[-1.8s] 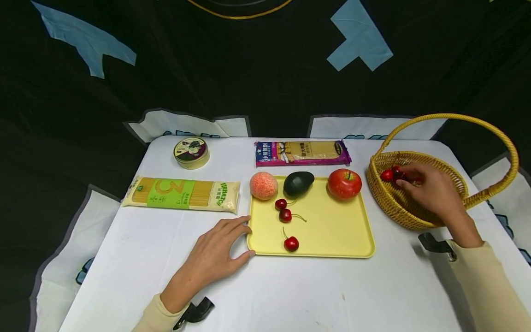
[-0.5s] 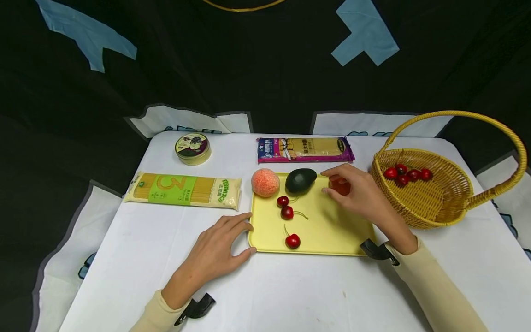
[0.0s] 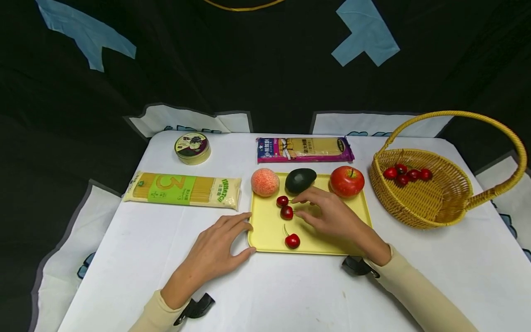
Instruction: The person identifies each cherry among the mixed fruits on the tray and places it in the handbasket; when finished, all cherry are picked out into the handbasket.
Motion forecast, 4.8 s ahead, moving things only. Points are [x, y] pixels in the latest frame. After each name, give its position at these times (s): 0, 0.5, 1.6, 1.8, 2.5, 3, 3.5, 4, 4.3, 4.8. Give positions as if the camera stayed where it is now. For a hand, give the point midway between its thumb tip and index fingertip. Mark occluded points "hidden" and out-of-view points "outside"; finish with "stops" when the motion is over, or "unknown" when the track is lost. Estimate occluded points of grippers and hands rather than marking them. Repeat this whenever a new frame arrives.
red cherry with green stem: [287, 213] [287, 216] [315, 201] [328, 194] [377, 178] [403, 179] [409, 183] [412, 184] [414, 186] [413, 189]
right hand: [289, 209] [282, 220] [307, 204] [320, 197] [367, 180] [392, 180] [398, 183] stops

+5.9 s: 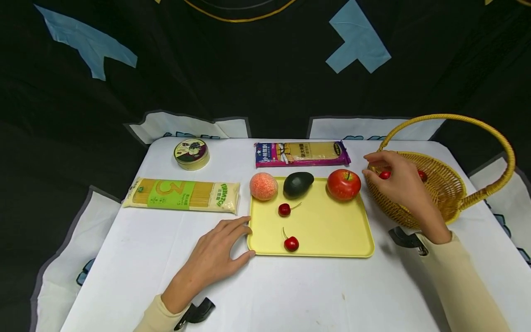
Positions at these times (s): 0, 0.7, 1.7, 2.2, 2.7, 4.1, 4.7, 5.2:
dark red cherry with stem: [284, 210] [284, 210] [285, 211] [290, 213] [309, 200] [391, 176] [393, 181] [394, 182]
right hand: [357, 166] [314, 183] [278, 213] [282, 215] [300, 203] [382, 178] [384, 182] [385, 183]

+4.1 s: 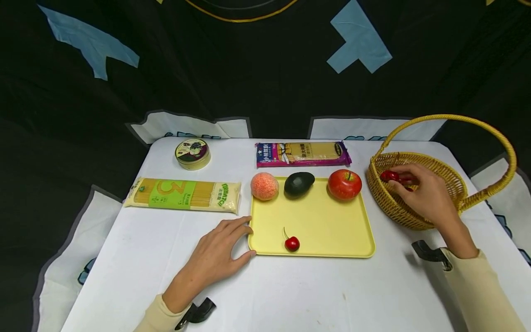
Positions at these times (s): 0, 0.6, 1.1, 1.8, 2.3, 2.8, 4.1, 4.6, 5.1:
bright red cherry with stem: [292, 244] [292, 244] [292, 244] [292, 244] [292, 244] [292, 244] [292, 244] [293, 246] [309, 221]
right hand: [383, 178] [385, 182] [386, 183] [383, 181] [348, 181] [305, 214] [287, 245] [287, 247] [302, 226]

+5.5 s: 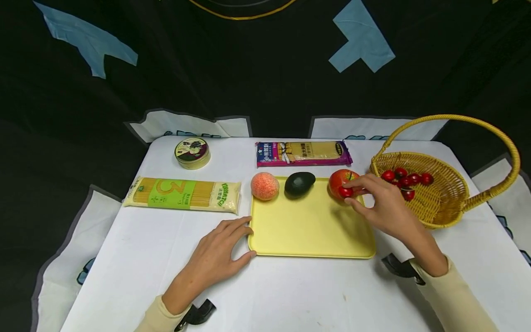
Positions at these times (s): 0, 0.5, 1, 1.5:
bright red cherry with stem: [345, 191] [384, 172] [398, 174] [401, 178]
right hand: [339, 195] [377, 176] [389, 177] [392, 178]

